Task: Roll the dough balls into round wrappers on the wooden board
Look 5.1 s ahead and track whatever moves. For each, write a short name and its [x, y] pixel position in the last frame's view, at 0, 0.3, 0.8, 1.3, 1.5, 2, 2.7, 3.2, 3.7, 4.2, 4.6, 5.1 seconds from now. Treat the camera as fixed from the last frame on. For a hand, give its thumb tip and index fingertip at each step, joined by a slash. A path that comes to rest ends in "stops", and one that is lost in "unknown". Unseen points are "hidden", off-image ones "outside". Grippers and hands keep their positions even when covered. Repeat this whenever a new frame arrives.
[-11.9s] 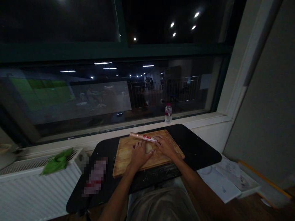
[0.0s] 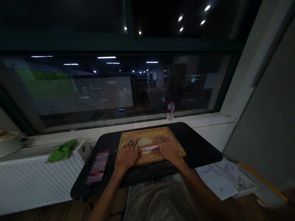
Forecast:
wooden rolling pin with red label: [148, 148] [148, 150] [149, 151] [148, 144] [146, 142] [147, 143] [149, 144] [147, 142] [148, 142] [148, 142] [148, 143] [149, 146]
left hand: [136, 146]/[137, 142] [137, 148]/[137, 142] [137, 150]/[137, 143] [137, 142]/[137, 138] [136, 141]/[138, 136] [138, 143]/[139, 138] [138, 142]/[139, 138] stops
right hand: [159, 141]/[158, 137] [160, 144]/[158, 139] [161, 148]/[159, 140] [156, 136]/[154, 133] [153, 133]/[152, 130] [155, 135]/[153, 131] [158, 140]/[158, 135] [154, 135]/[153, 130] unknown

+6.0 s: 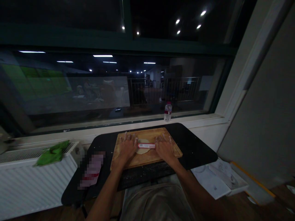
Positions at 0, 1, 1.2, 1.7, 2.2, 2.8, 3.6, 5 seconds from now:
wooden rolling pin with red label: [146, 145] [147, 147] [146, 148] [147, 144] [145, 142] [146, 143] [147, 145] [145, 138]
right hand: [156, 141]/[155, 138] [156, 142]/[157, 138] [156, 146]/[157, 140] [156, 138]/[156, 136] [151, 130]/[151, 128] [153, 135]/[151, 131] [157, 142]/[157, 138] [149, 129]/[147, 129]

